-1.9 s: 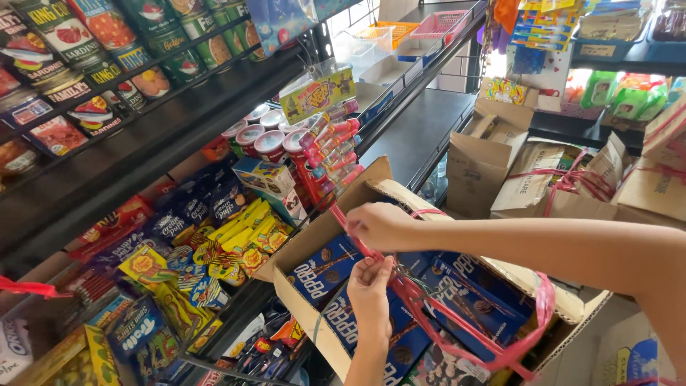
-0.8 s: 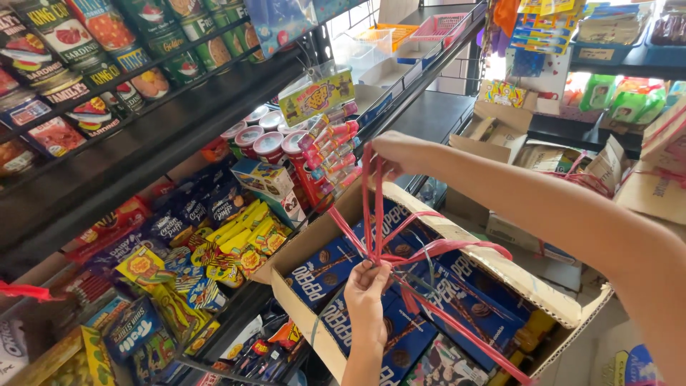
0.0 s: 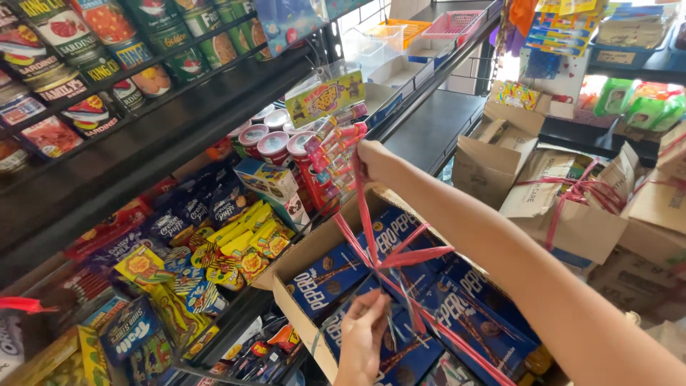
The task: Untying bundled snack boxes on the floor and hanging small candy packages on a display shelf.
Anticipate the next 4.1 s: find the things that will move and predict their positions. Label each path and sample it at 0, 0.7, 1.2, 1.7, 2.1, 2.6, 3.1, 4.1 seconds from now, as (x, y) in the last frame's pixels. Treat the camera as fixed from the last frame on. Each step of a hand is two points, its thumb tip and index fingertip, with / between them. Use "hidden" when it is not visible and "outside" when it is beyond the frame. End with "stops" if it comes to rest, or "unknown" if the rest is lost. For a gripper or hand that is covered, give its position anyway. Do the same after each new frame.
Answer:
red plastic twine: (377, 261) (378, 260) (376, 265) (374, 259) (368, 278) (383, 271) (443, 258) (440, 235)
left hand: (379, 301)/(377, 294) (365, 302)/(373, 304) (369, 300)/(367, 330) (369, 305)/(369, 335) (361, 331)/(365, 342) (409, 308)/(409, 283) (544, 240)/(519, 203) (468, 258)/(450, 225)
right hand: (353, 150)/(353, 154) (353, 151)/(349, 156) (350, 147)/(349, 149) (360, 137)/(354, 141) (353, 183)/(342, 174) (519, 269)/(499, 256) (519, 202)/(510, 199) (483, 155)/(468, 166)

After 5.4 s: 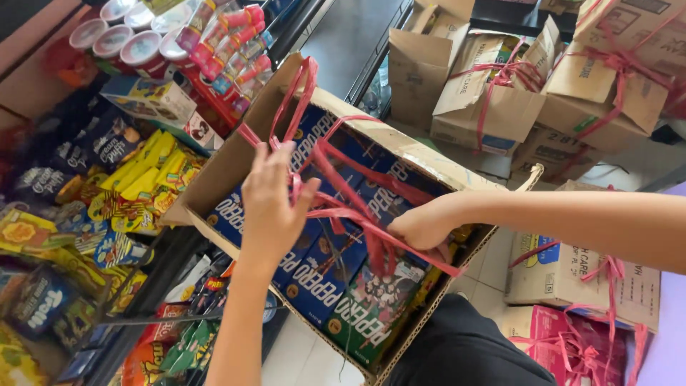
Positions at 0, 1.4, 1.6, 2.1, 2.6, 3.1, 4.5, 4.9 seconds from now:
red plastic twine: (338, 209) (325, 189) (318, 185) (282, 167) (291, 171) (294, 173) (307, 176) (307, 174)
left hand: (317, 182)/(293, 147) (291, 153)/(272, 134) (285, 147)/(278, 145) (268, 150)/(280, 147) (281, 141)/(285, 150) (283, 139)/(284, 150) (302, 176)/(300, 168) (304, 154)/(296, 153)
right hand: (413, 239)/(393, 248) (414, 227)/(402, 200) (387, 208)/(359, 175) (306, 208)/(311, 173) (320, 208)/(320, 200) (321, 213)/(327, 203) (338, 216)/(340, 207) (330, 222)/(329, 206)

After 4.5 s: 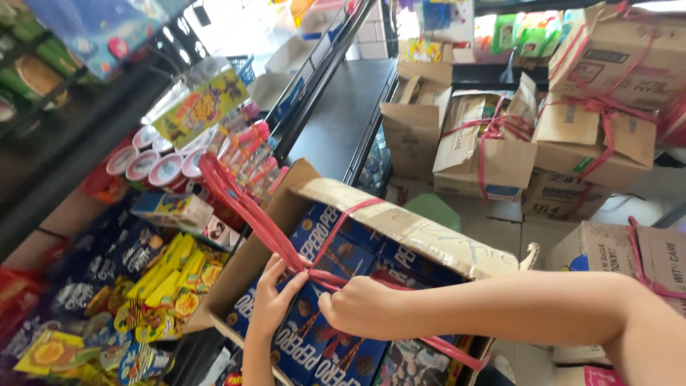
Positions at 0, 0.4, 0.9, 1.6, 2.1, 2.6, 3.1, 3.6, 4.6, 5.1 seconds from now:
red plastic twine: (311, 273) (310, 273) (314, 279) (302, 272) (298, 275) (339, 301) (334, 304) (328, 289) (312, 286) (345, 264)
left hand: (306, 274)/(304, 266) (306, 252)/(299, 251) (306, 253)/(301, 255) (294, 254)/(292, 253) (290, 253)/(293, 260) (246, 277)/(224, 257) (304, 271)/(262, 249) (391, 312)/(381, 301) (170, 237)/(204, 214) (345, 248)/(337, 249)
right hand: (344, 312)/(345, 302) (337, 319)/(334, 302) (341, 328)/(334, 307) (311, 281)/(313, 278) (322, 295)/(319, 288) (346, 266)/(339, 248) (432, 382)/(433, 344) (427, 313)/(415, 299) (425, 318)/(430, 320) (350, 128)/(328, 137)

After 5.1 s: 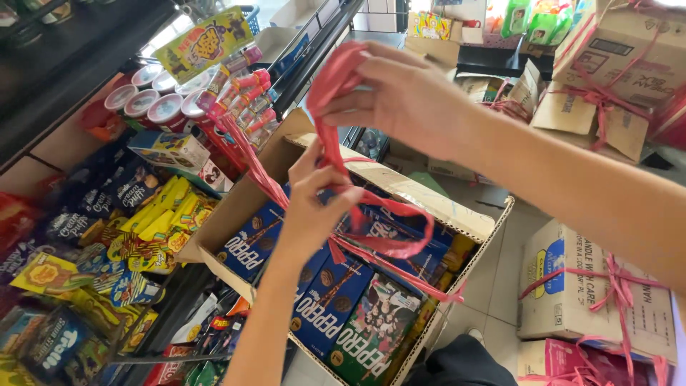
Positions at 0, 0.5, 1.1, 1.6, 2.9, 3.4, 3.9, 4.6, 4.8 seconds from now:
red plastic twine: (343, 193) (316, 175) (308, 212) (253, 143) stops
cardboard box of Pepero snacks: (343, 257) (343, 257) (355, 228) (342, 194) (331, 158) stops
Push Pop candy hanging pack: (225, 80) (225, 80) (225, 80) (225, 80) (225, 80) (225, 80) (225, 80) (251, 82) (249, 83)
left hand: (344, 186)/(336, 187) (263, 155)/(250, 147) (374, 235)/(362, 228) (451, 142)/(433, 133) (390, 59)/(384, 59) outside (206, 78)/(194, 92) (184, 79)/(175, 88) (176, 81)/(167, 88)
right hand: (359, 55)/(338, 63) (382, 187)/(373, 180) (427, 242)/(420, 226) (546, 112)/(524, 116) (453, 63)/(448, 70) (410, 44)/(407, 52) (324, 26)/(320, 34) (260, 17)/(256, 21) (258, 12)/(255, 15)

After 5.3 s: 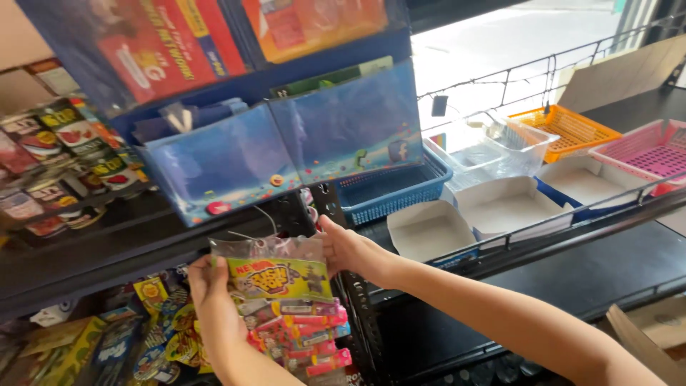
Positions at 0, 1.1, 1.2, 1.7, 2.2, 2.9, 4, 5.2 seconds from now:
Push Pop candy hanging pack: (287, 306) (281, 298) (278, 297) (258, 287) (289, 292) (446, 270) (491, 372) outside
left hand: (218, 260)/(218, 260) (208, 256)/(209, 257) (200, 253)/(200, 255) (161, 260)/(162, 262) (180, 263)/(170, 267) (415, 223)/(403, 226) (460, 360)/(446, 358) outside
right hand: (318, 229)/(296, 258) (283, 238)/(269, 235) (281, 237)/(268, 236) (295, 237)/(280, 239) (332, 263)/(312, 237) (479, 285)/(477, 256) (551, 346)/(527, 328) outside

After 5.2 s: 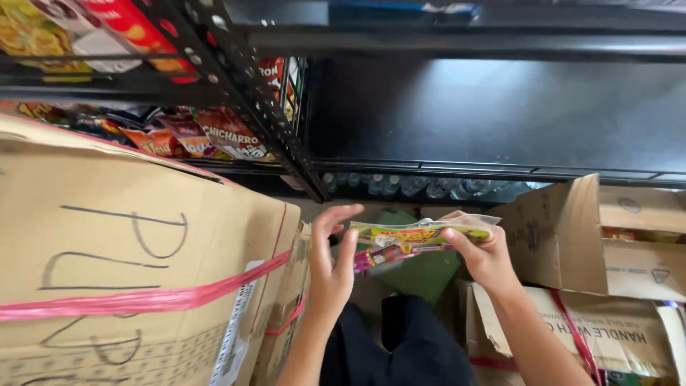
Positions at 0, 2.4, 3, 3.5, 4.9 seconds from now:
Push Pop candy hanging pack: (413, 238) (477, 204) (483, 87) outside hidden
single pink Push Pop candy: hidden (333, 253) (280, 190) hidden hidden
left hand: (350, 230)/(345, 215) (320, 293)/(338, 281) (274, 225)/(274, 184) unknown
right hand: (446, 231)/(438, 230) (584, 156)/(544, 148) outside outside unknown

